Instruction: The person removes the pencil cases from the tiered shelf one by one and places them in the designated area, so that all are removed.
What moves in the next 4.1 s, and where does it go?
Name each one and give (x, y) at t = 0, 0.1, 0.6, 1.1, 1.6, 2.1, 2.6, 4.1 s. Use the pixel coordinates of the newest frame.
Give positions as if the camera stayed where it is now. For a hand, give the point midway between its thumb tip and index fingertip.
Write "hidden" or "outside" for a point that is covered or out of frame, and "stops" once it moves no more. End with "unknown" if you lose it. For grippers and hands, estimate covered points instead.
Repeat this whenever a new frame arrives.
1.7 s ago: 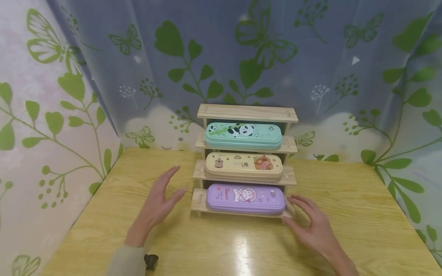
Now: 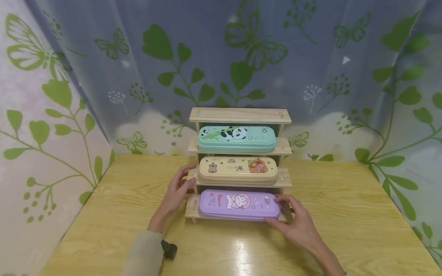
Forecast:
purple bunny pencil case: (240, 204) (240, 204) (239, 206) (243, 208) (250, 209) (257, 210) (270, 211) (328, 217)
right hand: (268, 206) (267, 204) (263, 206) (265, 210) (271, 212) (279, 213) (292, 214) (353, 222)

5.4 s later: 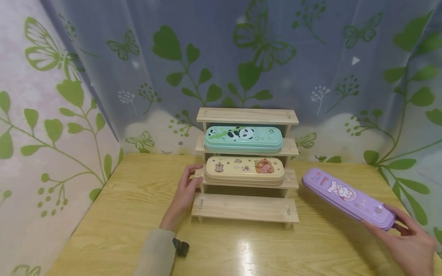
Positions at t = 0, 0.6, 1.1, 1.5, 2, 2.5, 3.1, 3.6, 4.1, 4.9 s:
purple bunny pencil case: (347, 198) (337, 192) (328, 186) (324, 189) (317, 190) (313, 192) stops
right hand: (367, 210) (353, 200) (343, 197) (336, 204) (324, 210) (321, 211) (325, 201) (310, 189) (297, 183) (283, 174)

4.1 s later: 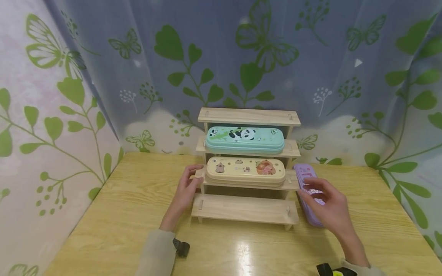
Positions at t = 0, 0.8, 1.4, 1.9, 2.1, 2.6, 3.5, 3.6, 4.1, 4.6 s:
cream cartoon pencil case: (246, 170) (246, 170) (246, 170) (245, 171) (245, 172) (245, 173) (250, 178) (251, 178) (262, 182) (274, 182)
right hand: (298, 184) (284, 175) (277, 171) (274, 173) (273, 173) (269, 174) (274, 181) (275, 182) (286, 185) (298, 188)

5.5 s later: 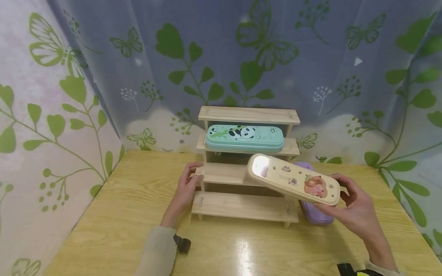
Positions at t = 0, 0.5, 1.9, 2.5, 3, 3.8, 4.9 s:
cream cartoon pencil case: (294, 179) (313, 178) (352, 177) (359, 183) (358, 185) (356, 187) (342, 188)
right hand: (317, 189) (338, 191) (374, 196) (375, 199) (377, 198) (375, 196) (354, 205)

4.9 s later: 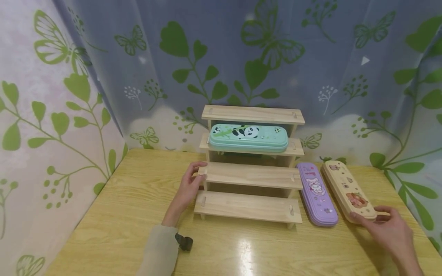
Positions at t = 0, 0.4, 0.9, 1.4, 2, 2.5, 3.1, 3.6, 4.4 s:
right hand: (358, 206) (357, 207) (352, 193) (338, 174) (315, 158) (298, 148) (281, 141) (275, 140) (275, 139)

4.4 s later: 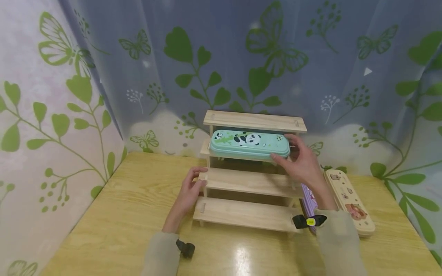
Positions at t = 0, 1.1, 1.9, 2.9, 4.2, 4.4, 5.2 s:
mint green panda pencil case: (250, 143) (250, 147) (252, 150) (284, 146) (334, 154) (341, 157) (365, 171)
right hand: (276, 145) (277, 152) (275, 157) (309, 162) (357, 175) (363, 178) (384, 191)

